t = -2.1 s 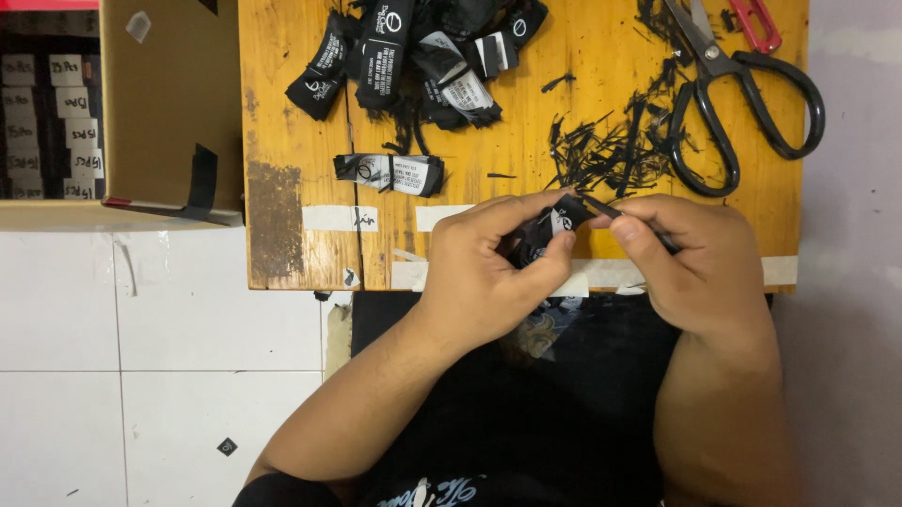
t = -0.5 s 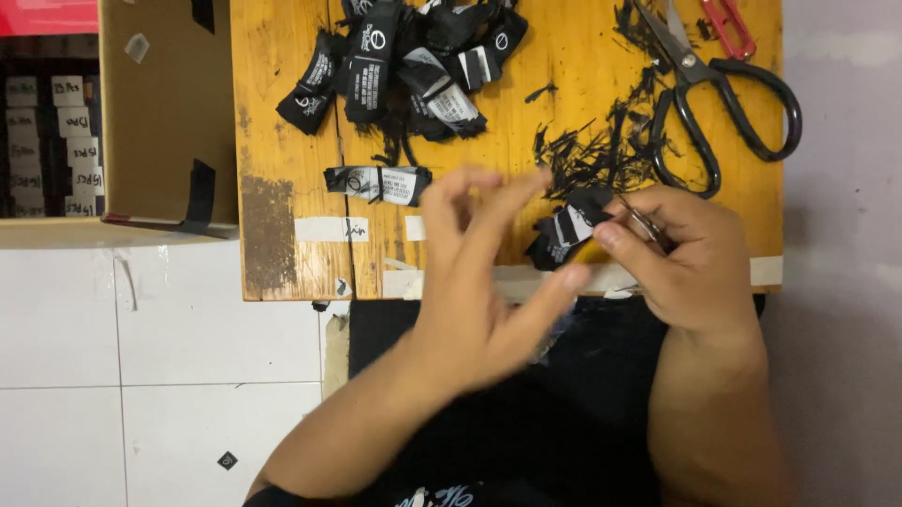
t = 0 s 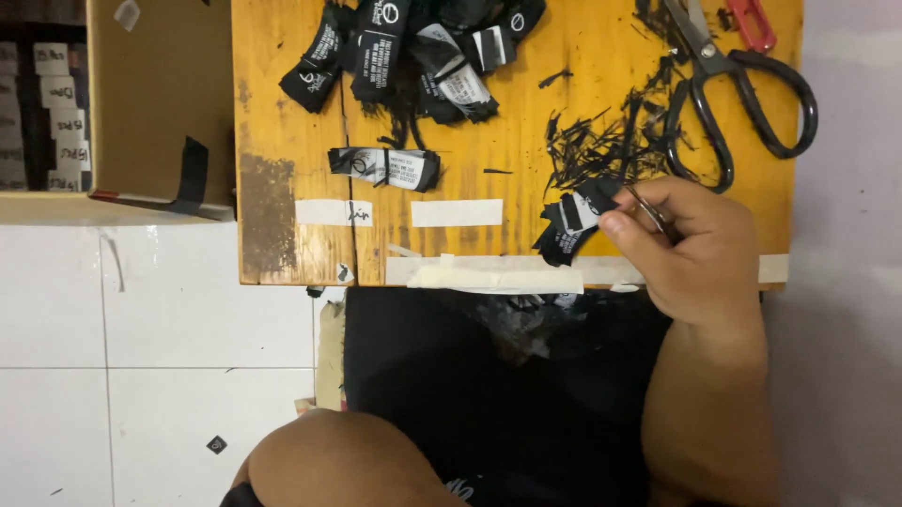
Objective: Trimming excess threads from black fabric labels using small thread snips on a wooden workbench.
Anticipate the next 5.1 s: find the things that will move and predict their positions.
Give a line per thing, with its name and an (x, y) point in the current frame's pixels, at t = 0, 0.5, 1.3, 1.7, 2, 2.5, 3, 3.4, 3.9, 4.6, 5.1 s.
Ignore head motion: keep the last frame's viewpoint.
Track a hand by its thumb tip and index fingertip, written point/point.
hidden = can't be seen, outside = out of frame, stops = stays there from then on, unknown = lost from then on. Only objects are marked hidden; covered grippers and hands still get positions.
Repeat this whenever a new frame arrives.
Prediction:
bundle of black fabric labels: (575, 220) (576, 220) (596, 219) (592, 213) (590, 217) (593, 224) (574, 216) (549, 215) (540, 211) (543, 218) (544, 218)
small thread snips: (650, 213) (652, 214) (676, 210) (690, 202) (683, 209) (667, 216) (668, 208) (663, 212) (623, 210) stops
right hand: (614, 214)/(624, 214) (613, 216)/(623, 213) (631, 214)/(638, 212) (624, 209)/(646, 204) (620, 219)/(635, 203) (622, 215)/(632, 222) (625, 207)/(626, 201) (640, 212)/(627, 201) (631, 215)/(605, 213) (623, 216)/(598, 217) (620, 215)/(596, 217)

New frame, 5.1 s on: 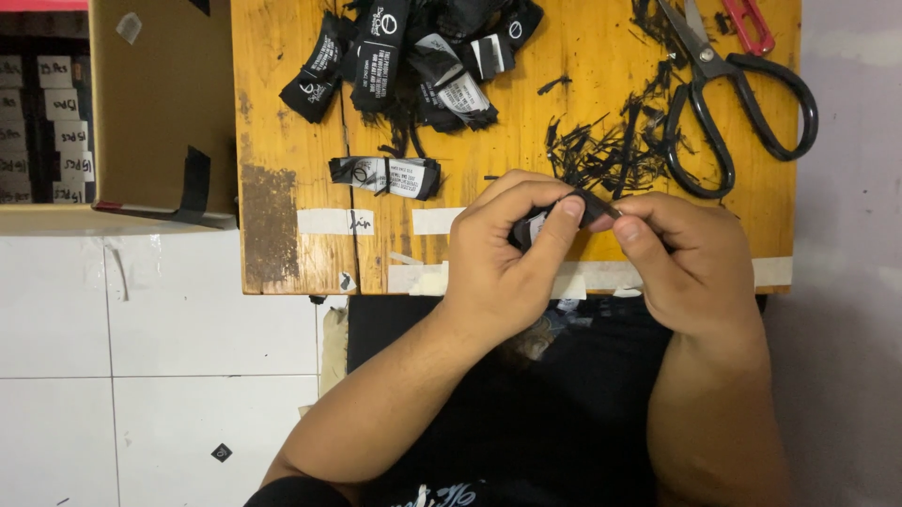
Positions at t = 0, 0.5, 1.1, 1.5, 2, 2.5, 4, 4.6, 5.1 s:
bundle of black fabric labels: (545, 223) (543, 221) (544, 221) (544, 221) (547, 221) (551, 225) (556, 228) (555, 221) (571, 232)
small thread snips: (620, 215) (621, 215) (620, 216) (622, 216) (622, 217) (625, 218) (625, 222) (666, 211) (665, 217)
left hand: (575, 200)/(592, 208) (573, 198)/(592, 207) (572, 199)/(589, 207) (571, 198)/(586, 203) (574, 199)/(585, 203) (581, 205)/(595, 208) (587, 211)/(596, 219) (582, 205)/(588, 191) (603, 228)/(604, 199)
right hand: (622, 217)/(597, 220) (619, 217)/(595, 221) (619, 217)/(596, 221) (625, 218)/(595, 222) (623, 218)/(598, 222) (626, 218)/(611, 228) (625, 221)/(614, 235) (639, 219)/(628, 206) (624, 209)/(628, 205)

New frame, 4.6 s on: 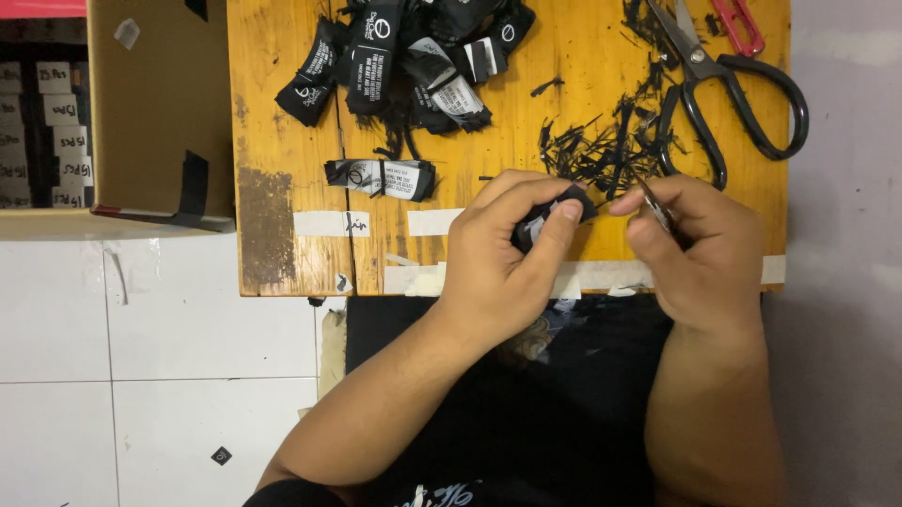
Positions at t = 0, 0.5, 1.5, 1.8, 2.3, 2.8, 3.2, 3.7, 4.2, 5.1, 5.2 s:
bundle of black fabric labels: (547, 221) (563, 231) (575, 230) (573, 225) (586, 223) (581, 227) (583, 227) (605, 229) (627, 232) (608, 240) (608, 240)
small thread snips: (657, 210) (657, 217) (658, 228) (654, 225) (661, 222) (661, 218) (663, 215) (679, 204) (706, 208) (690, 245) (688, 236)
left hand: (573, 205)/(579, 191) (594, 227)/(595, 199) (596, 234)/(606, 186) (590, 232)/(603, 181) (607, 233)/(603, 222) (592, 227)/(595, 212) (595, 233)/(594, 211) (604, 254)/(603, 212) (619, 261)/(625, 215) (611, 262)/(612, 229) (615, 263)/(617, 234)
right hand: (631, 218)/(620, 206) (616, 209)/(620, 205) (600, 235)/(609, 210) (623, 210)/(619, 212) (630, 212)/(626, 211) (611, 226)/(615, 212) (627, 210)/(624, 214) (641, 202)/(641, 217) (660, 203)/(658, 212) (632, 239)/(637, 228) (639, 224)/(639, 220)

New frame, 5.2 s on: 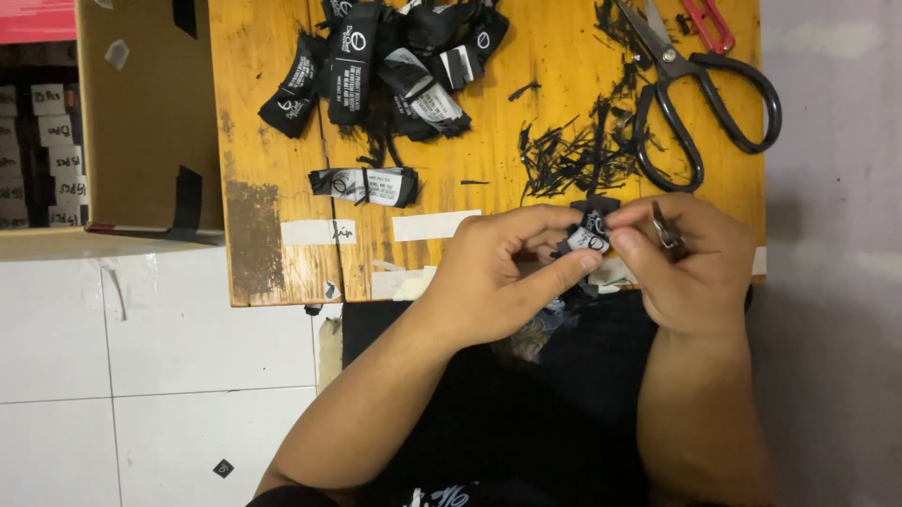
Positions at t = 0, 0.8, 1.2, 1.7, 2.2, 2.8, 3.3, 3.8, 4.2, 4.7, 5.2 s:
bundle of black fabric labels: (586, 239) (571, 228) (549, 222) (527, 226) (530, 229) (534, 230) (548, 209) (556, 220) (561, 225) (558, 230) (551, 232)
small thread snips: (665, 232) (643, 222) (634, 220) (611, 216) (605, 221) (604, 222) (637, 220) (645, 229) (642, 220) (633, 224) (642, 212)
left hand: (591, 261)/(593, 233) (588, 242)/(586, 194) (563, 222)/(555, 221) (550, 212)/(551, 206) (557, 219)/(560, 213) (562, 220)/(566, 215) (531, 216)/(557, 182) (573, 229)/(578, 196) (578, 232)/(580, 209) (585, 234)/(582, 190) (570, 231)/(568, 227)
right hand: (618, 222)/(618, 218) (605, 219)/(607, 220) (598, 216)/(602, 213) (623, 221)/(591, 217) (610, 222)/(588, 234) (610, 222)/(592, 235) (653, 233)/(609, 223) (591, 226)/(603, 216) (616, 210)/(615, 208) (589, 222)/(601, 208) (607, 210)/(607, 228)

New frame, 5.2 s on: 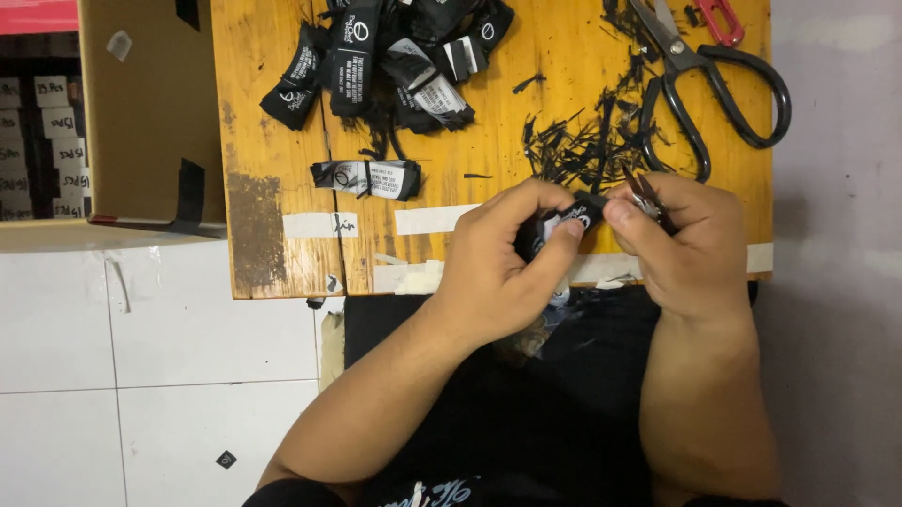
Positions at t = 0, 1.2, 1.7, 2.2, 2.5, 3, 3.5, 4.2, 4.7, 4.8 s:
bundle of black fabric labels: (555, 225) (510, 212) (514, 215) (515, 216) (516, 216) (526, 225) (529, 226) (516, 214) stops
small thread snips: (648, 206) (604, 211) stops
left hand: (575, 224)/(573, 220) (520, 194)/(523, 206) (529, 195)/(528, 208) (529, 196)/(528, 209) (530, 196)/(530, 211) (544, 208)/(544, 217) (548, 208)/(547, 220) (538, 193)/(525, 211) stops
right hand: (613, 203)/(612, 221) (605, 214)/(584, 212) (598, 216)/(582, 212) (597, 213)/(579, 217) (606, 212)/(582, 214) (600, 217)/(591, 225) (600, 215)/(591, 220) (596, 210)/(582, 207) stops

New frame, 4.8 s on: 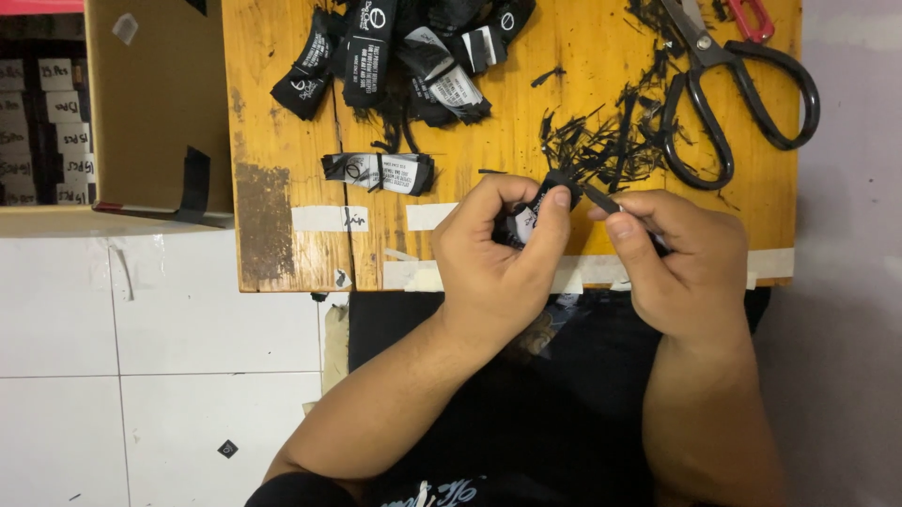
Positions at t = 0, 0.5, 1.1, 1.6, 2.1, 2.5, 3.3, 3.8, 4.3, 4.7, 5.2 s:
bundle of black fabric labels: (534, 213) (568, 211) (573, 215) (569, 227) (566, 228) (565, 228) (534, 213) (524, 215) (525, 219) stops
small thread snips: (623, 214) (662, 235) (667, 213) (669, 209) (651, 232) (654, 225) (631, 207) (626, 218) stops
left hand: (559, 194)/(545, 209) (542, 217)/(573, 185) (580, 219)/(585, 196) (588, 226)/(594, 199) (592, 222)/(601, 197) (596, 222)/(595, 210) (555, 197)/(549, 201) (555, 194)/(540, 204) (559, 197)/(544, 204) (559, 201)/(547, 199) (568, 208)/(562, 199)
right hand: (614, 212)/(599, 208) (597, 246)/(624, 222) (620, 207)/(645, 194) (619, 202)/(647, 187) (597, 241)/(609, 207) (618, 218)/(618, 218) (638, 214)/(610, 209) (616, 222)/(608, 209) (610, 222)/(600, 211) (610, 222)/(598, 213) (613, 226)/(598, 220)

